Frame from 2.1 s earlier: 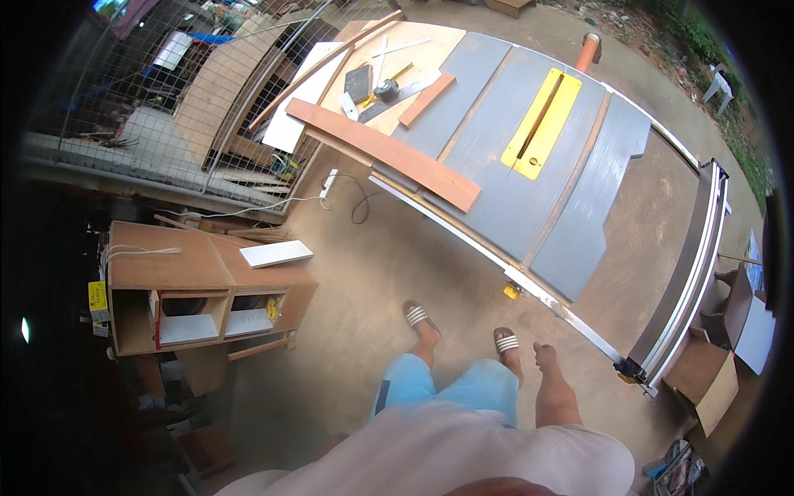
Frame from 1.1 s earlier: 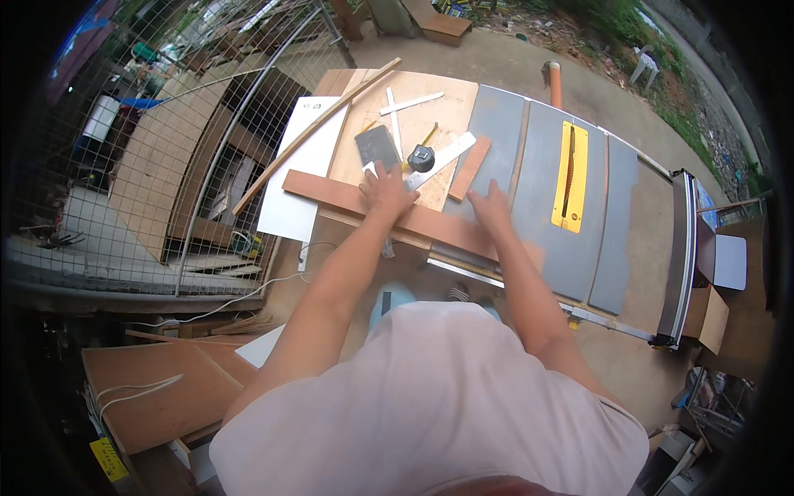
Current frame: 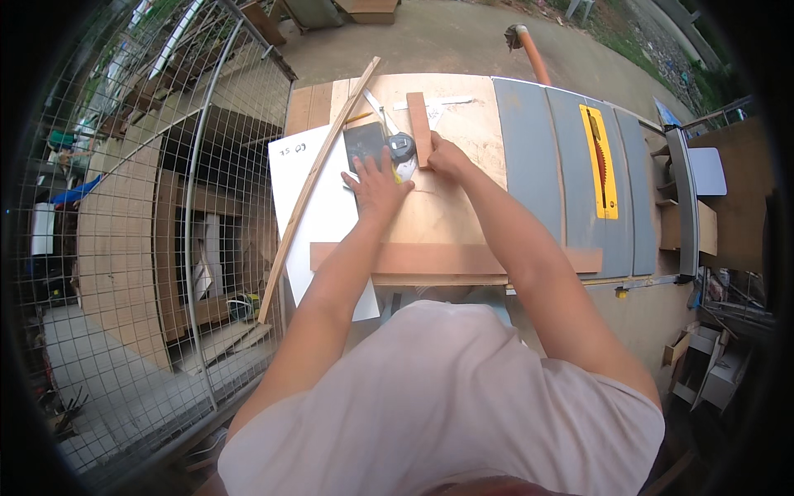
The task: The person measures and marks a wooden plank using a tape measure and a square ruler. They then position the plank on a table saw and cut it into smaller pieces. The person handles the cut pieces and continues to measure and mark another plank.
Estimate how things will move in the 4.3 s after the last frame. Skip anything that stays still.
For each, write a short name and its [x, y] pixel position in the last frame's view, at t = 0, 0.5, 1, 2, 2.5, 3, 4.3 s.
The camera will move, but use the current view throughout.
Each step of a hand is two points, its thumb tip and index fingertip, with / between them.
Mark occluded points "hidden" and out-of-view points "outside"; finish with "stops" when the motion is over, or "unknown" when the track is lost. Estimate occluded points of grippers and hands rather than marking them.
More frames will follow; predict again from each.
long reddish wooden plank: [457, 259] [469, 259] [533, 243] [544, 246] stops
tape measure: [401, 148] [403, 146] [403, 146] [403, 146] [403, 146] [403, 146] [428, 135]
thin white strip: [437, 102] [437, 102] [437, 102] [488, 92] [563, 243] [525, 212] [489, 213]
left hand: [411, 186]/[382, 151] [415, 282]/[426, 243] [499, 263]/[504, 228] [483, 95]/[476, 91] [591, 249]/[594, 246] [517, 189]/[507, 178] [432, 155]/[425, 115]
right hand: [433, 157]/[435, 139] [504, 277]/[504, 240] [571, 262]/[573, 229] [579, 386]/[584, 383] [612, 265]/[620, 254] [540, 211]/[538, 208] [571, 276]/[575, 264]

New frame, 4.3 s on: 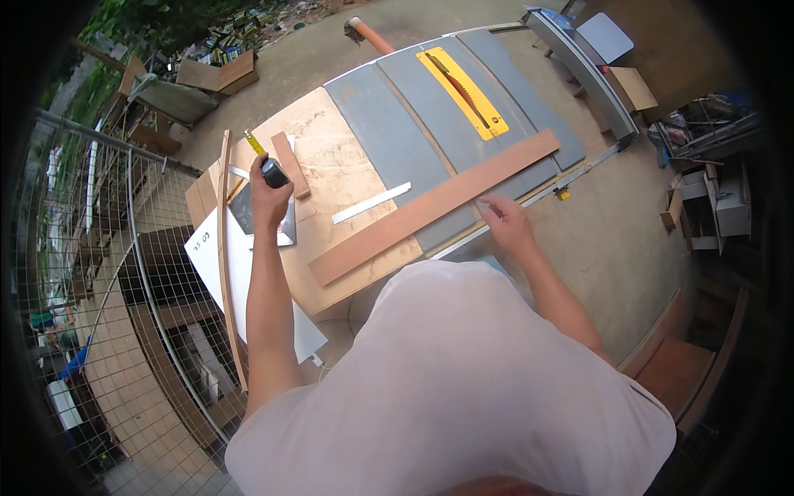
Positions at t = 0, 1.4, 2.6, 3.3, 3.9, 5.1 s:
tape measure: [273, 174] [488, 179] [520, 180] [481, 174] [466, 180] [485, 172]
left hand: [292, 185]/[270, 157] [489, 182]/[481, 185] [516, 175]/[519, 179] [486, 172]/[481, 174] [467, 178]/[463, 176] [482, 171]/[478, 167]
right hand: [482, 213]/[482, 199] [515, 161]/[516, 169] [540, 147]/[537, 153] [561, 136]/[559, 142] [545, 139]/[547, 142] [519, 111]/[519, 108]

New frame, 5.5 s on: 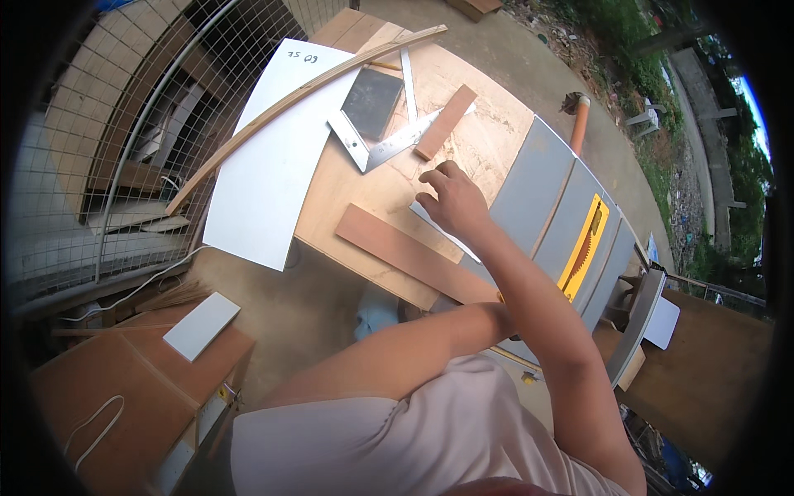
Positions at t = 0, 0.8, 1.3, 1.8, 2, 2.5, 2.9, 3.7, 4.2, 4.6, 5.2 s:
tape measure: [506, 310] [530, 316] [510, 313] [516, 314] [534, 313] [468, 199] [479, 199] [477, 208] stops
metal try square: [386, 148] [423, 98] [605, 373] [557, 369] [552, 376] [557, 354] [543, 327] stops
left hand: [533, 321]/[536, 312] [512, 323]/[513, 312] [508, 309]/[505, 301] [513, 306]/[510, 301] [531, 299]/[523, 299] [475, 167]/[467, 162] [479, 172]/[475, 165] [398, 72]/[397, 68] [381, 56]/[378, 53] [367, 53]/[363, 51] [448, 33]/[464, 20]
right hand: [423, 198]/[427, 180] [426, 171]/[421, 82] [580, 396]/[596, 382] [533, 382]/[539, 378] [528, 384]/[521, 383] [534, 367]/[524, 372] [518, 347]/[509, 353] [522, 352]/[513, 353] [517, 359]/[507, 357] [512, 360]/[502, 357] [521, 385]/[516, 385]

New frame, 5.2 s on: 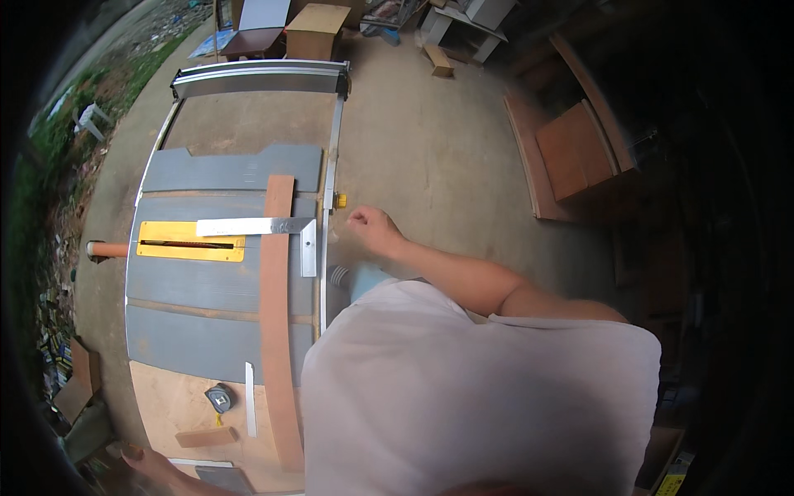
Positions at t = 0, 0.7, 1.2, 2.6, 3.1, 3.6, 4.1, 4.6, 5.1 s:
metal try square: [279, 226] [266, 243] [268, 237] [262, 235] stops
yellow pencil: hidden [302, 217] [303, 230] [294, 222] [278, 215] [280, 222] [315, 213] [309, 230] [317, 212]
left hand: [145, 462]/[129, 457] [286, 246]/[261, 231] [294, 240]/[265, 228] [302, 245]/[264, 223] stops
right hand: [339, 224]/[343, 225] [298, 210]/[296, 217] [304, 222]/[302, 223] [291, 214]/[300, 217] [277, 196]/[272, 200] [272, 213]/[267, 212] [311, 202]/[308, 206] [314, 214]/[305, 219] [309, 194]/[302, 203]

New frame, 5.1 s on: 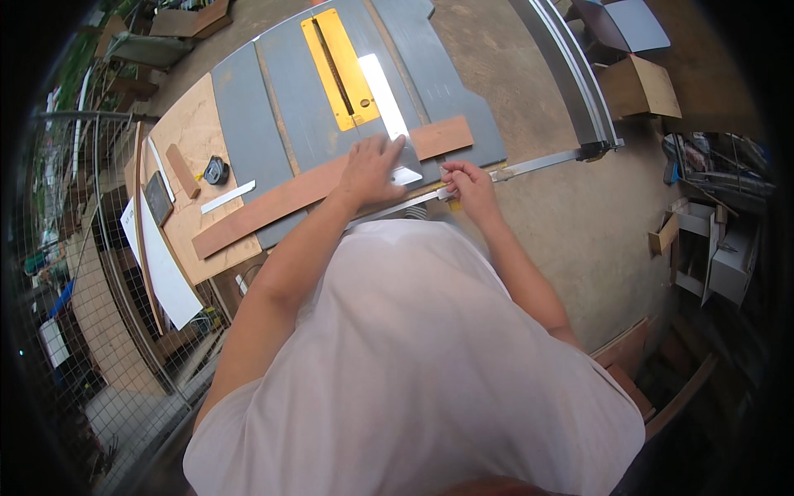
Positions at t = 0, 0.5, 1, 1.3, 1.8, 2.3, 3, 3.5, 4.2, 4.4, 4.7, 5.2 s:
yellow pencil: [452, 184] [453, 173] [450, 184] [427, 169] [427, 168] [470, 192] [443, 145] [428, 148] [435, 186] [439, 157] [425, 167] [424, 169]
right hand: [455, 175]/[443, 169] [449, 175]/[444, 162] [455, 178]/[446, 186] [423, 174]/[421, 169] [422, 172]/[417, 166] [469, 158]/[465, 164] [453, 143]/[451, 141] [425, 154]/[427, 144] [437, 188]/[437, 178] [444, 171]/[443, 161] [423, 175]/[424, 167] [420, 175]/[421, 167]

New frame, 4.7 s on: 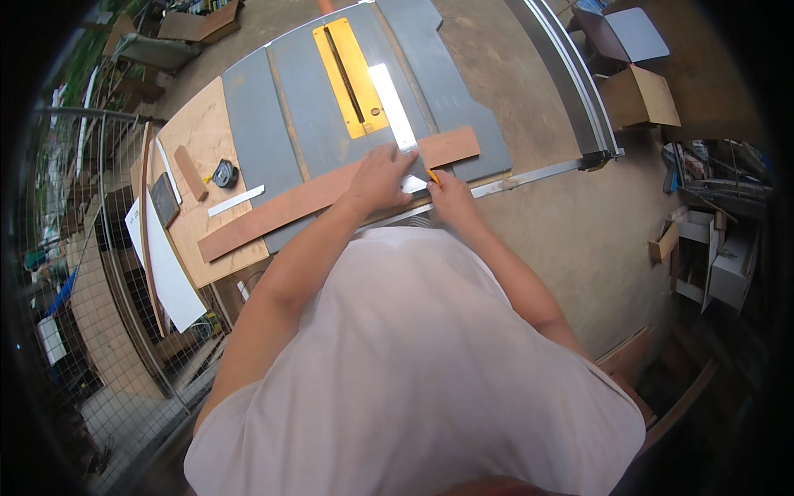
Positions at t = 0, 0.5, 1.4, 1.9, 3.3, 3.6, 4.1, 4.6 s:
yellow pencil: [433, 176] [432, 178] [426, 150] [418, 148] [443, 171] [432, 163] [428, 154] [420, 153]
right hand: [430, 183]/[431, 176] [428, 184]/[428, 176] [428, 156]/[428, 147] [421, 156]/[423, 151] [446, 182]/[445, 170] [436, 172]/[435, 158] [429, 159]/[429, 150] [424, 162]/[424, 157]

